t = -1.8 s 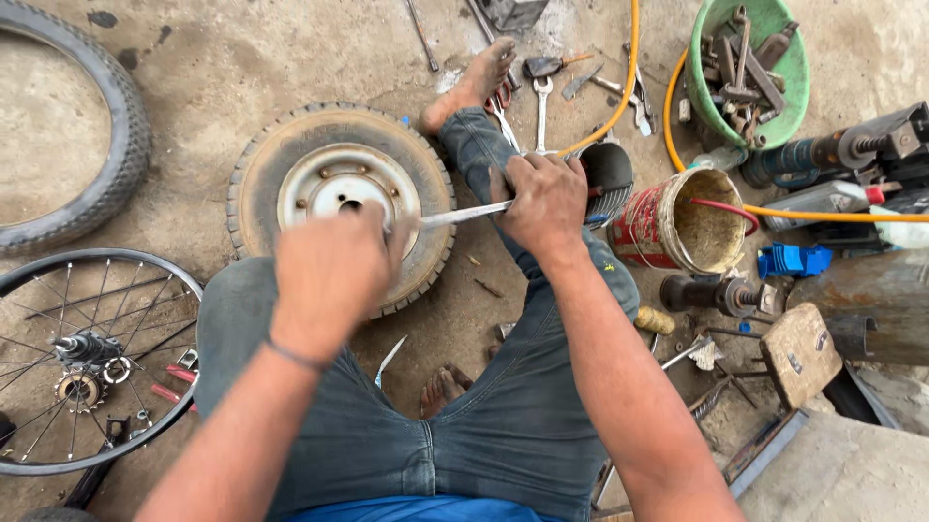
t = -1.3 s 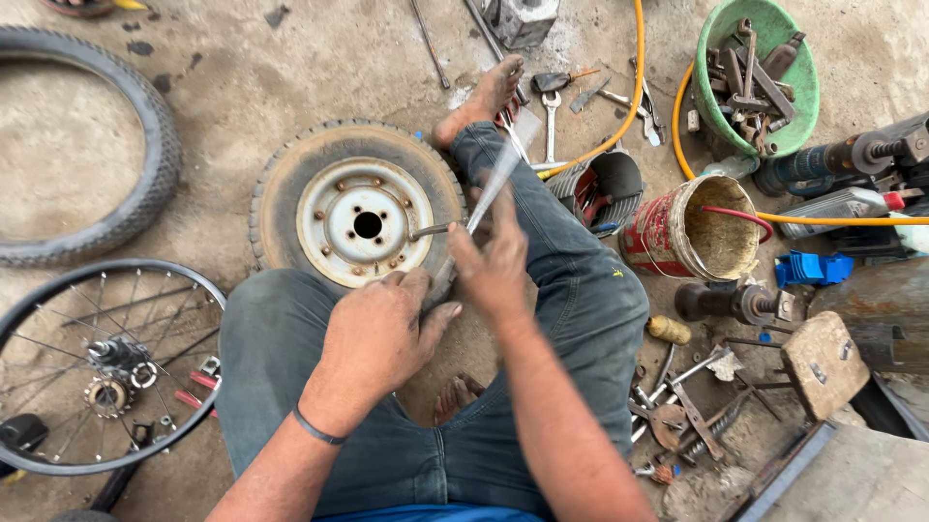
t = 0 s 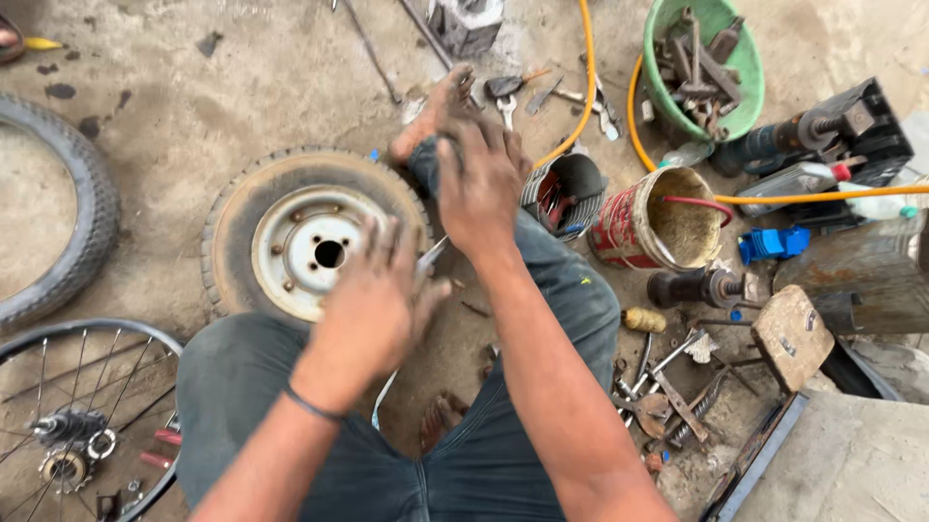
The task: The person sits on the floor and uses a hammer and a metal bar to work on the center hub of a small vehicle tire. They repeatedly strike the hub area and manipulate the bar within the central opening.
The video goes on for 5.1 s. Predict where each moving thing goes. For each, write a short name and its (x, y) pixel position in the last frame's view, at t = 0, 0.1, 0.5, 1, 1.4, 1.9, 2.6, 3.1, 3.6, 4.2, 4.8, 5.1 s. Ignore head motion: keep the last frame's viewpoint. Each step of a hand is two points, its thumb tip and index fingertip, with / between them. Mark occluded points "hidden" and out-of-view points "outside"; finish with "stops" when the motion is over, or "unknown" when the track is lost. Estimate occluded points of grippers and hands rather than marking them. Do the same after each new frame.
metal T-handle socket wrench: (433, 254) (441, 261) (410, 235) (392, 260) (412, 257) (402, 236) (418, 272) (406, 249) (405, 251) (421, 281) (389, 243) (427, 234)
left hand: (447, 285)/(412, 228) (470, 312)/(428, 235) (437, 226)/(428, 249) (444, 267)/(444, 257) (440, 235)/(412, 256) (438, 233)/(415, 256) (457, 256)/(429, 269) (439, 247)/(414, 266) (438, 240)/(410, 258) (466, 267)/(451, 263) (471, 263)/(455, 267) (451, 243)/(439, 253)
right hand: (443, 154)/(446, 132) (350, 142)/(381, 67) (382, 363)/(387, 346) (366, 164)/(374, 160) (460, 177)/(477, 180) (362, 436)/(398, 409) (440, 293)/(472, 304) (402, 335)/(415, 337) (397, 349)/(440, 346) (366, 346)/(389, 300) (338, 223)/(365, 203) (405, 348)/(429, 331)

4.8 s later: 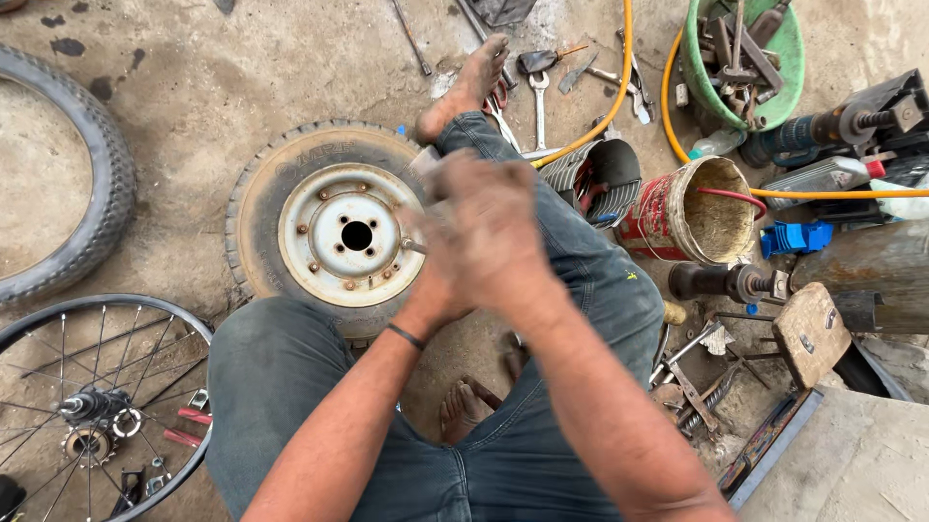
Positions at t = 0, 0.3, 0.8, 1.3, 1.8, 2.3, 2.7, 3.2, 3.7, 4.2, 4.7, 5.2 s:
metal T-handle socket wrench: (436, 232) (467, 221) (467, 253) (454, 228) (497, 240) (471, 184) (452, 193) (477, 174) (425, 177) (439, 171) (434, 178) (420, 171)
left hand: (512, 253)/(493, 256) (493, 231)/(477, 241) (485, 246)/(459, 251) (463, 262)/(463, 243) (387, 249)/(395, 234) (403, 247)/(407, 243) (389, 208)/(386, 206) (456, 154)/(419, 152) (410, 259)/(385, 249) (465, 167)/(424, 113) (426, 283)/(394, 254) (413, 137)/(383, 114)
right hand: (395, 213)/(424, 192) (454, 344)/(482, 329) (494, 265)/(520, 293) (428, 277)/(447, 243) (495, 265)/(489, 253) (458, 195)/(468, 186) (446, 209)/(476, 186) (495, 175)/(497, 154) (465, 154)/(518, 94) (438, 187)/(440, 163) (408, 161)/(482, 77) (433, 213)/(430, 156)

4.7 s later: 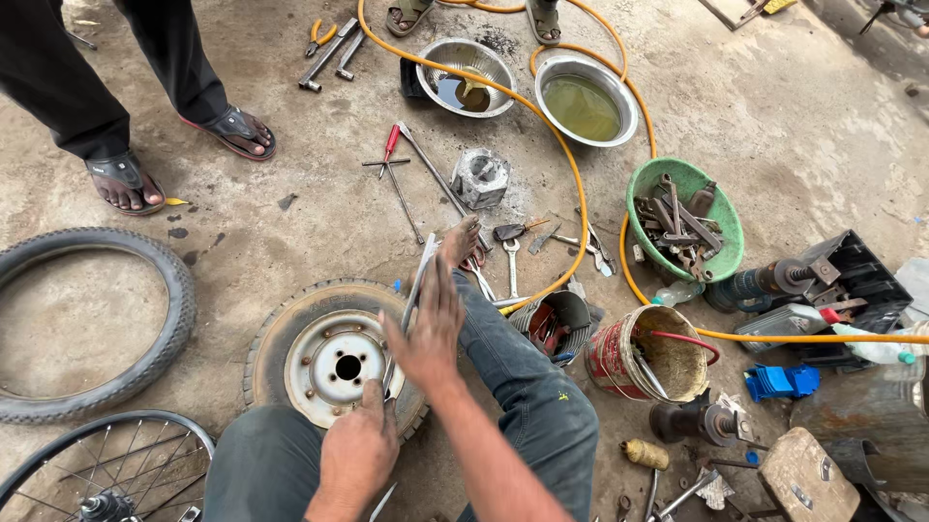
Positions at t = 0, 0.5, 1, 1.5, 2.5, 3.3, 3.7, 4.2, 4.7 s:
metal T-handle socket wrench: (404, 326) (391, 321) (409, 333) (379, 340) (392, 318) (384, 310) (395, 333) (429, 346) (414, 339)
left hand: (396, 409)/(374, 384) (385, 299)/(368, 284) (406, 412)/(389, 389) (371, 296)/(358, 294) (382, 283)/(369, 277) (391, 351)/(387, 328) (383, 314)/(371, 311) (414, 418)/(398, 389) (415, 282)/(404, 279)
right hand: (382, 315)/(431, 262) (400, 352)/(400, 311) (396, 310)/(452, 262) (382, 349)/(388, 324) (401, 339)/(401, 307) (397, 337)/(386, 302) (403, 312)/(414, 316) (408, 333)/(466, 277) (411, 366)/(424, 332)

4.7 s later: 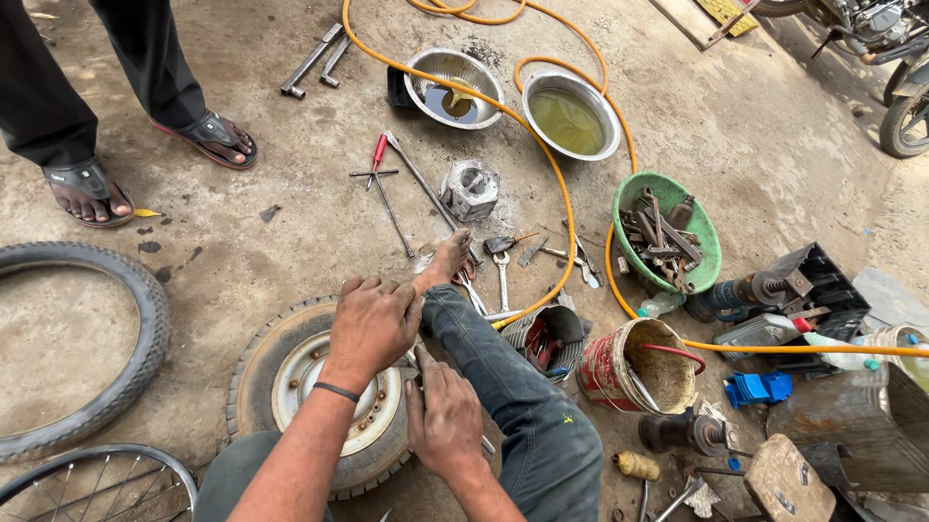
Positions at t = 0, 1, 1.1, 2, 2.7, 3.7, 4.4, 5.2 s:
metal T-handle socket wrench: (415, 358) (389, 349) (401, 350) (406, 329) (408, 328) (413, 389) (447, 378) (429, 406)
left hand: (417, 300)/(404, 296) (394, 289)/(383, 281) (403, 315)/(374, 324) (434, 310)/(412, 325) (425, 317)/(419, 334) (446, 361)/(431, 367) (452, 389)/(447, 382) (378, 395)/(368, 372)
right hand: (413, 387)/(426, 351) (415, 363)/(417, 346) (433, 319)/(439, 305) (271, 444)/(315, 434) (312, 478)/(349, 465) (372, 350)/(395, 325) (311, 427)/(323, 424) (424, 430)/(408, 393)

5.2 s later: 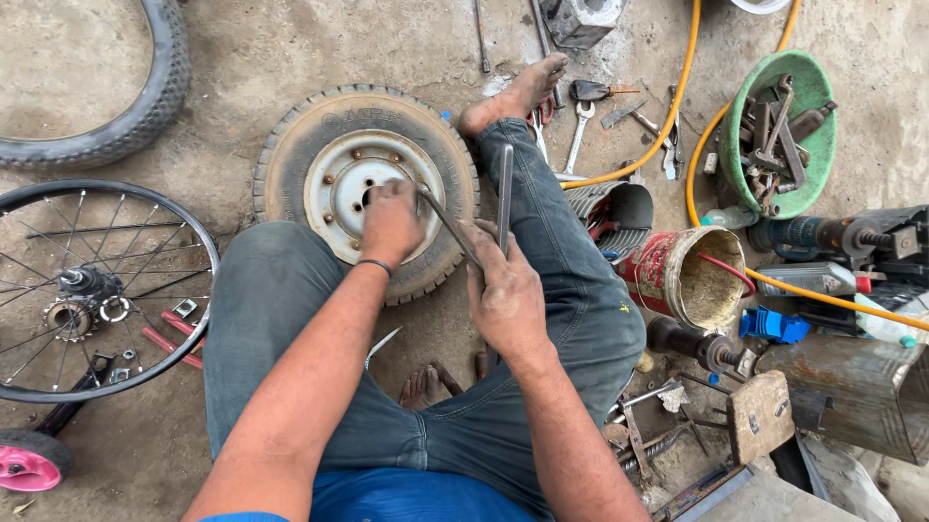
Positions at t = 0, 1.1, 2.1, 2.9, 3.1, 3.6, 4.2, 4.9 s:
metal T-handle socket wrench: (491, 246) (524, 229) (456, 147) (451, 188) (446, 160) (444, 151) (438, 158) (457, 189)
left hand: (416, 216)/(410, 189) (435, 194)/(401, 230) (436, 73)/(403, 81) (417, 236)/(388, 227) (432, 231)/(409, 180) (438, 108)/(396, 65) (448, 249)/(429, 213) (430, 279)/(411, 223)
right hand: (475, 269)/(472, 225) (498, 227)/(486, 181) (430, 177)/(460, 134) (461, 173)/(535, 155) (437, 166)/(453, 85) (434, 210)/(477, 163) (429, 201)/(422, 134) (462, 114)/(517, 55)

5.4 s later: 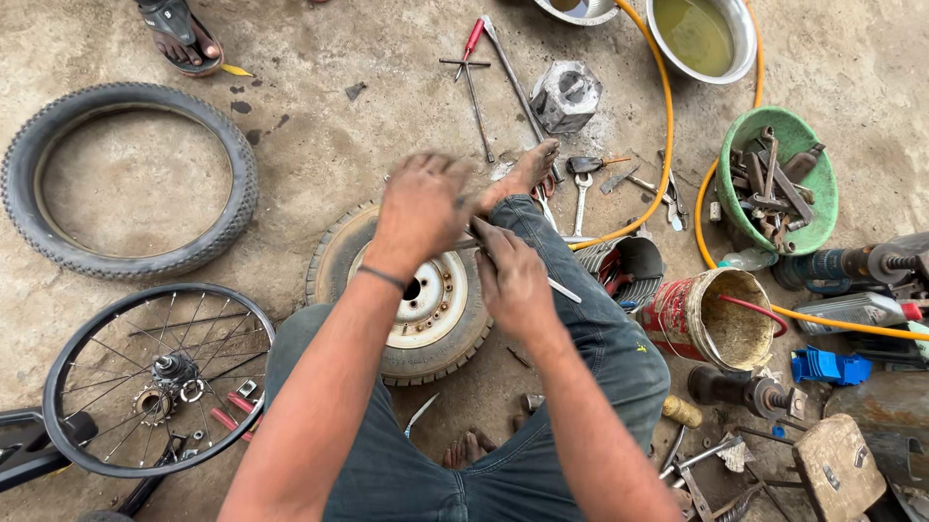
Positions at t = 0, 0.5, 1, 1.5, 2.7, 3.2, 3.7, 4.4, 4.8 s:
metal T-handle socket wrench: (479, 239) (458, 245) (431, 261) (468, 225) (474, 259) (490, 236) (460, 223) (478, 249) (467, 233)
left hand: (489, 185)/(474, 162) (447, 324)/(432, 306) (425, 199)/(399, 210) (510, 239)/(486, 217) (491, 246)/(479, 252) (504, 238)/(487, 246) (473, 242)/(476, 236) (490, 247)/(484, 250) (489, 240)/(471, 253)
right hand: (481, 255)/(479, 220) (437, 233)/(472, 169) (453, 274)/(454, 241) (339, 251)/(366, 140) (515, 122)/(560, 87) (443, 331)/(441, 331) (442, 203)/(466, 185) (483, 206)/(512, 211) (436, 364)/(468, 353)

